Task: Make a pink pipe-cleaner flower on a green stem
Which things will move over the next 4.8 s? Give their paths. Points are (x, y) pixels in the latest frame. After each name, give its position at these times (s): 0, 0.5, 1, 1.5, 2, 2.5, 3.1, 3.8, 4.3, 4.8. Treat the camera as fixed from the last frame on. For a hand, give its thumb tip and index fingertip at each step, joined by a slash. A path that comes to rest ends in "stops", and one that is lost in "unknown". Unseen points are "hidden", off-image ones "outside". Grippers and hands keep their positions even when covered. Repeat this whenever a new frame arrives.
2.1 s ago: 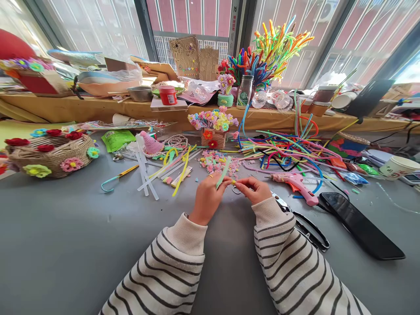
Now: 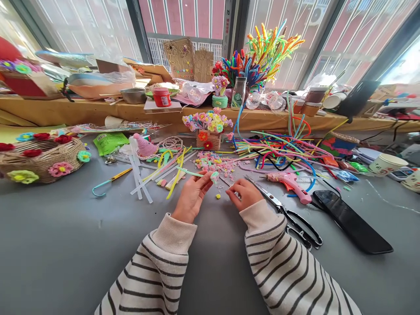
pipe-cleaner flower on green stem: (202, 176) (203, 176) (203, 176) (203, 176) (202, 176) (202, 177) (207, 173) (211, 175) stops
pink hot glue gun: (289, 182) (288, 180) (289, 178) (286, 168) (281, 173) (326, 161) (273, 173) (271, 175) (267, 176) (267, 176)
long blue pipe cleaner: (311, 169) (311, 169) (311, 169) (311, 169) (311, 169) (387, 169) (347, 182) stops
left hand: (210, 175)/(207, 173) (211, 175)/(207, 173) (211, 176)/(208, 174) (211, 175)/(209, 173) (211, 176)/(210, 174) (211, 176)/(210, 174) (214, 175)/(212, 173) (219, 177)/(217, 173) stops
right hand: (229, 190)/(227, 193) (285, 186)/(297, 182) (286, 185)/(296, 181) (283, 178)/(294, 171) (279, 180)/(289, 177) (312, 169)/(332, 166) (266, 180)/(278, 175) (262, 182)/(270, 175) (263, 184)/(265, 177) (265, 185)/(267, 173)

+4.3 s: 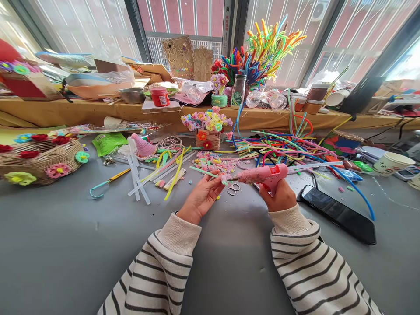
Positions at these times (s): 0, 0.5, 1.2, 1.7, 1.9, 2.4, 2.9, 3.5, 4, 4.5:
pipe-cleaner flower on green stem: (211, 175) (211, 174) (210, 174) (209, 174) (209, 174) (209, 174) (205, 174) (206, 170) (197, 166) (191, 165)
pink hot glue gun: (267, 176) (267, 176) (266, 176) (268, 176) (268, 176) (267, 176) (262, 177) (275, 171) (282, 177) (280, 184)
left hand: (220, 178)/(218, 173) (220, 178)/(217, 173) (220, 178)/(218, 173) (218, 179)/(217, 173) (218, 178)/(217, 173) (219, 178)/(217, 173) (218, 177)/(214, 173) (213, 173)/(210, 167) (201, 169)/(199, 167) (195, 167)/(194, 164)
right hand: (262, 184)/(265, 177) (264, 185)/(267, 173) (264, 185)/(266, 179) (267, 186)/(267, 181) (268, 186)/(267, 178) (267, 186)/(265, 180) (264, 186)/(267, 170) (267, 180)/(279, 170) (276, 184)/(286, 185) (246, 185)/(244, 184)

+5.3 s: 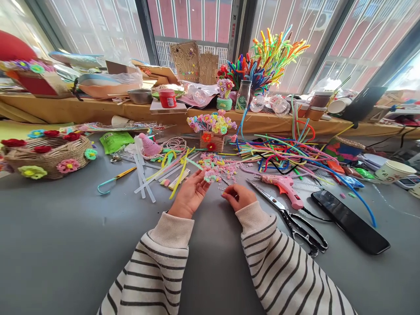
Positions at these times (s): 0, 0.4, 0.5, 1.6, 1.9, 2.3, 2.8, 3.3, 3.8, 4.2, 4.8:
pipe-cleaner flower on green stem: (200, 167) (205, 171) (205, 171) (209, 172) stops
left hand: (205, 173)/(204, 169) (212, 175)/(211, 173) (213, 176)/(211, 173) (218, 178)/(216, 175) (218, 179)/(216, 176) (221, 181)/(218, 176) stops
right hand: (223, 195)/(225, 195) (229, 187)/(229, 187) (229, 187)/(228, 187) stops

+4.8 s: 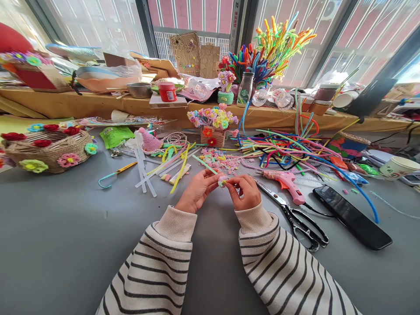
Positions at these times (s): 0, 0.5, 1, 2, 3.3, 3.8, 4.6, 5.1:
pipe-cleaner flower on green stem: (209, 169) (210, 169) (209, 170) (210, 170) (195, 174) (182, 172) (201, 179) (202, 181)
cream-colored lighter: (167, 179) (167, 179) (167, 179) (167, 179) (167, 179) (183, 175) (214, 168) (222, 179)
left hand: (223, 177)/(219, 173) (222, 175)/(221, 175) (222, 175)/(220, 173) (217, 173)/(216, 170) (199, 171)/(200, 161) (176, 171)/(181, 162) (215, 172)/(215, 165) (221, 174)/(225, 172)
right hand: (228, 184)/(227, 185) (230, 183)/(229, 184) (228, 183)/(229, 184) (236, 181)/(234, 182) (232, 187)/(231, 193) (232, 187)/(230, 193) (226, 183)/(223, 181) (229, 176)/(224, 175)

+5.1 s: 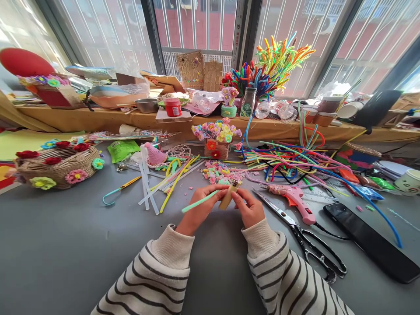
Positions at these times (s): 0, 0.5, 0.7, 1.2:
pipe-cleaner flower on green stem: (207, 199) (201, 179) (211, 181) (235, 201)
cream-colored lighter: (228, 197) (247, 197) stops
left hand: (227, 192)/(231, 188) (216, 183)/(222, 184) (225, 191)/(229, 195) (236, 215)/(236, 225)
right hand: (235, 193)/(230, 191) (250, 190)/(247, 190) (249, 191)/(246, 190) (236, 196)/(238, 202)

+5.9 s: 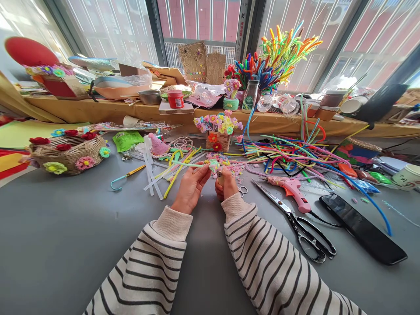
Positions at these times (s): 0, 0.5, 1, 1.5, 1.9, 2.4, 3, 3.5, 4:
pipe-cleaner flower on green stem: (199, 165) (198, 165) (194, 165) (186, 161) (198, 178) (218, 188) (223, 182) (216, 175) (217, 176)
cream-colored lighter: hidden (230, 182) (233, 177) (215, 181) (208, 190) (209, 190) stops
left hand: (206, 168)/(203, 164) (204, 167)/(203, 164) (204, 166)/(202, 167) (196, 162)/(199, 162) (205, 168)/(211, 160) (224, 181)/(226, 176) (224, 181)/(221, 173) (217, 173)/(216, 171) (219, 175)/(216, 170)

